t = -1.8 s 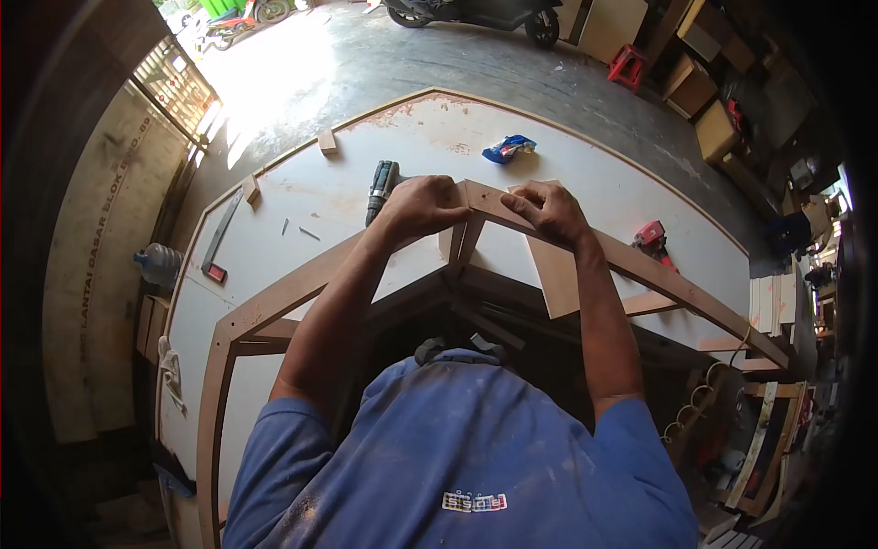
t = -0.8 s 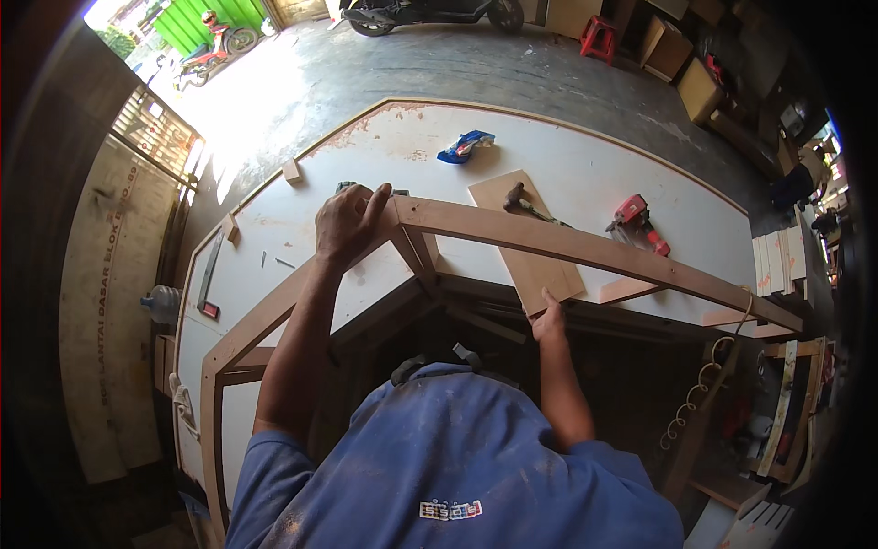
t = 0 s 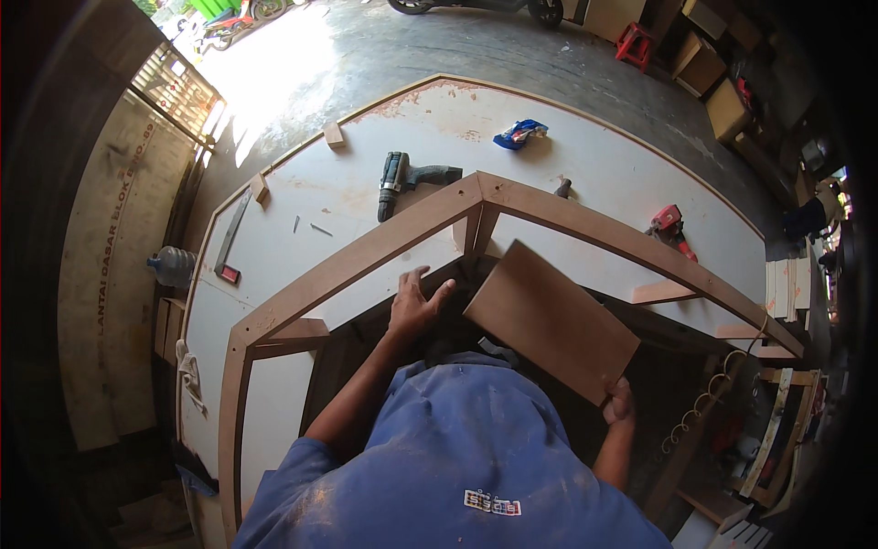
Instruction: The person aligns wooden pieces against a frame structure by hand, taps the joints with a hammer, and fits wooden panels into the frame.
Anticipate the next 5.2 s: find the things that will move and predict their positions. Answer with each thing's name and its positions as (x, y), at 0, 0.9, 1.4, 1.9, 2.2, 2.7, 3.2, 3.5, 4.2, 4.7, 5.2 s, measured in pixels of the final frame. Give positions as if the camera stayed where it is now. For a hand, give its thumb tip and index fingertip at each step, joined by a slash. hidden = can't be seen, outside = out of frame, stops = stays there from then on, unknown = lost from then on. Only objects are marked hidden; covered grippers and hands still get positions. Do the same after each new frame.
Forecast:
rectangular plywood panel: (551, 321) (388, 291) (397, 281) stops
left hand: (450, 286)/(434, 276) (384, 294)/(375, 293) (388, 286)/(377, 287) (387, 285)/(373, 286) (387, 291)/(372, 292) (380, 278)/(372, 279) (378, 286)/(374, 281) (383, 282)/(377, 278) (382, 284)/(371, 279) stops
right hand: (605, 374)/(602, 361) (493, 304)/(504, 287) (517, 336)/(528, 322) (517, 341)/(527, 329) (524, 349)/(529, 342) (535, 358)/(538, 351) (530, 366)/(531, 360) (529, 363)/(531, 357) (533, 380)/(535, 374) (531, 374)/(531, 369) (532, 364)/(535, 356)

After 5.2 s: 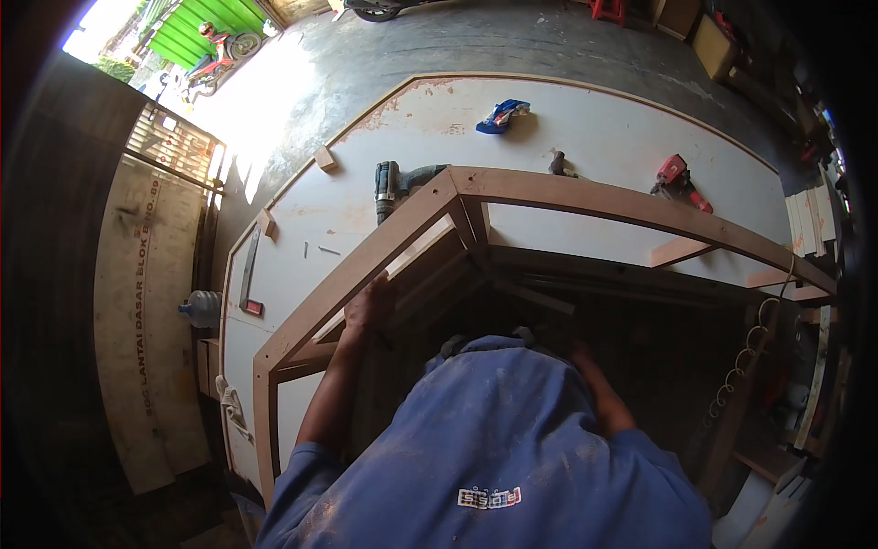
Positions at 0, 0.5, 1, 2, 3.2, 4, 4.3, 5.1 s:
rectangular plywood panel: (406, 283) (407, 279) (455, 302) (404, 293) (410, 281) (412, 282) (412, 285) (484, 365)
left hand: (396, 287)/(384, 283) (400, 286)/(386, 277) (428, 310)/(428, 300) (392, 297)/(392, 286) (390, 291)/(391, 280) (392, 291)/(388, 281) (391, 291)/(387, 281) (475, 379)/(474, 360)
right hand: (566, 347)/(569, 338) (562, 357)/(565, 349) (522, 310)/(510, 289) (481, 274)/(475, 282) (561, 326)/(560, 332) (573, 355)/(574, 355) (573, 341)/(576, 339) (559, 355)/(562, 339)

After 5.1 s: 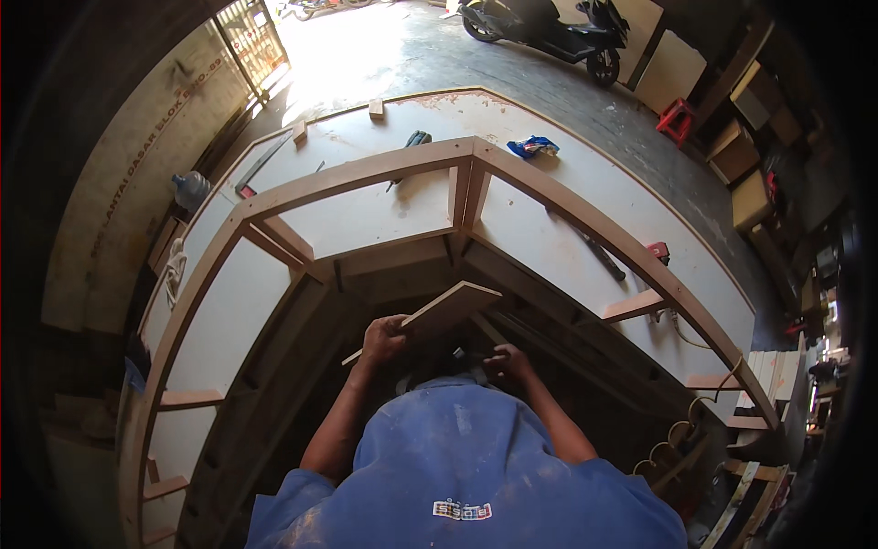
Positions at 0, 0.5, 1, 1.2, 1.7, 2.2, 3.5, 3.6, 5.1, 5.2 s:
rectangular plywood panel: (425, 321) (478, 346) (570, 304) (584, 288) (585, 247) (624, 219) (621, 210) stops
hammer: (593, 247) (593, 247) (593, 247) (593, 247) (593, 247) hidden (579, 251) (579, 253) (554, 299) (553, 296)
left hand: (411, 333)/(418, 317) (458, 354)/(460, 344) (445, 387)/(430, 390) (428, 424)/(419, 433) (451, 445)/(446, 448) (437, 443)/(439, 450) (423, 424)/(423, 431) (409, 426)/(411, 433) (197, 261)/(202, 280) (198, 263)/(202, 280)
right hand: (491, 362)/(500, 353) (490, 371)/(487, 359) (581, 312)/(575, 312) (596, 285)/(586, 285) (599, 251)/(587, 249) (610, 212)/(603, 208) (575, 266)/(584, 264) (577, 269)/(586, 266) (550, 297)/(556, 304) (550, 291)/(554, 297)

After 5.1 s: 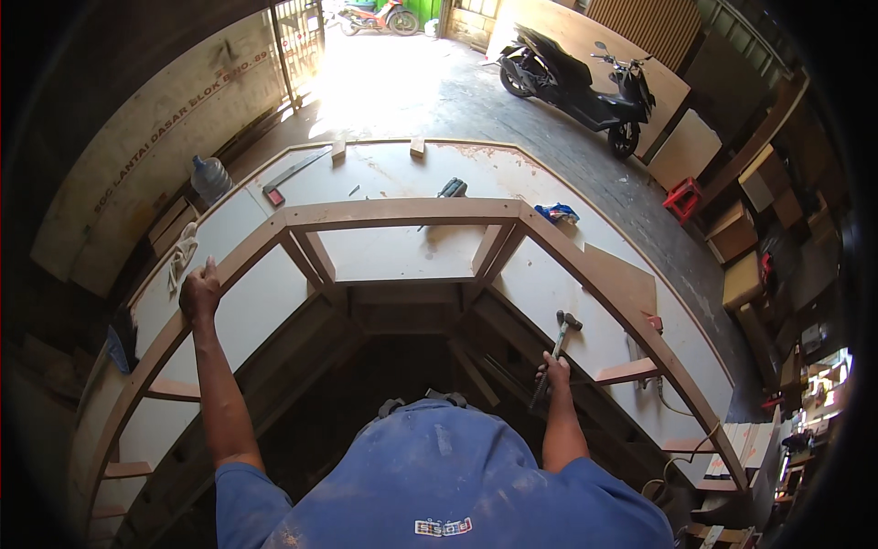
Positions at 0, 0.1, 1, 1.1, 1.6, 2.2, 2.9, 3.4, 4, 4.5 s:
hammer: (554, 354) (553, 352) (601, 262) (604, 235) (574, 198) (579, 187) (578, 186) (588, 220) (532, 198) (639, 231)
left hand: (211, 258)/(211, 278) (211, 260)/(210, 279) (508, 234)/(520, 207) (507, 229)/(518, 208) (507, 226)/(510, 213) (508, 226)/(514, 213) (513, 228)/(512, 213) (264, 200)/(255, 212) (231, 242)/(232, 271) (223, 243)/(218, 263)
right hand: (544, 352)/(548, 358) (545, 346)/(548, 352) (600, 300)/(596, 296) (610, 268)/(606, 268) (591, 217)/(585, 224) (587, 208)/(582, 215) (591, 213)/(587, 216) (614, 252)/(603, 247) (564, 232)/(553, 227) (634, 259)/(636, 262)

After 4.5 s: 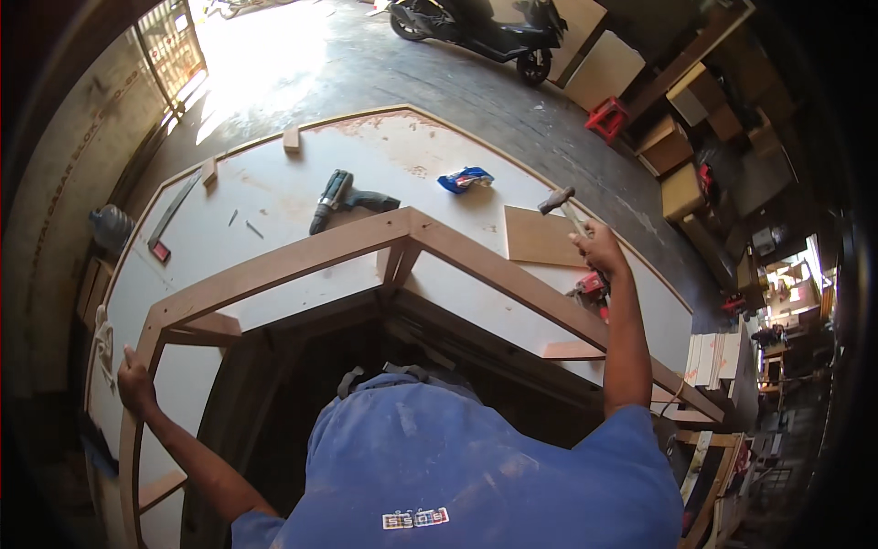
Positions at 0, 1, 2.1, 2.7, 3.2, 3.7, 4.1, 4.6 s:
rectangular plywood panel: (545, 237) (543, 240) (483, 277) (173, 452) (189, 406) (194, 394) stops
hammer: (576, 225) (501, 309) stops
left hand: (126, 344)/(133, 359) (376, 455)/(375, 465) (343, 373)/(269, 338) (190, 482)/(182, 472) (179, 460)/(178, 452) (179, 447)/(179, 435) stops
right hand: (571, 236)/(574, 238) (543, 250)/(535, 215) (519, 205)/(517, 196) (181, 467)/(169, 458) (259, 412)/(259, 399) (305, 407)/(308, 399) stops

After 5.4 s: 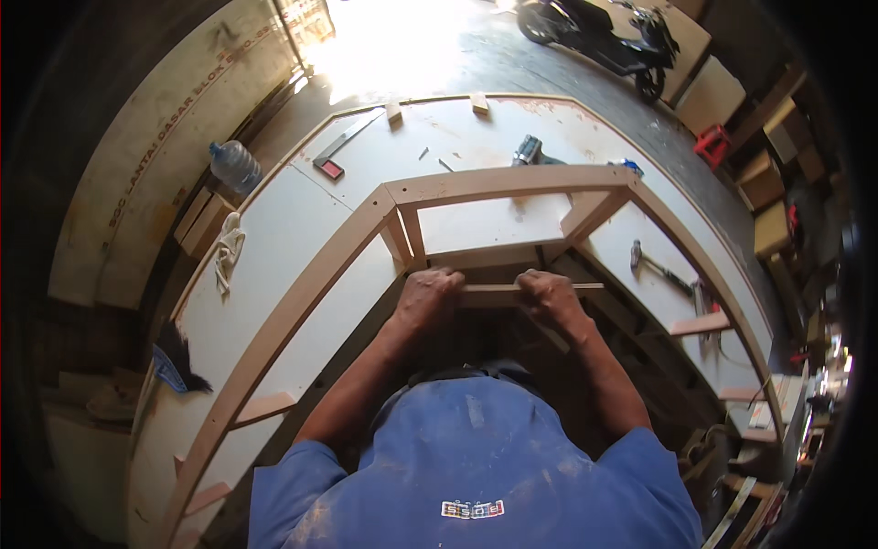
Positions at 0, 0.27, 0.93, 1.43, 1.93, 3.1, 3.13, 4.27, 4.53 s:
rectangular plywood panel: (505, 291) (528, 244) (499, 234) (491, 228) stops
left hand: (452, 298)/(450, 290) (445, 268)/(430, 254) (440, 325)/(425, 323) (442, 328)/(426, 326) (447, 319)/(434, 319) (411, 260)/(404, 266) stops
right hand: (522, 308)/(517, 292) (548, 238)/(549, 235) (514, 216)/(521, 220) (510, 204)/(521, 209) (513, 210)/(522, 209) (508, 213)/(516, 211) (508, 213)/(516, 211) (511, 215)/(509, 210) (511, 211)/(516, 212)

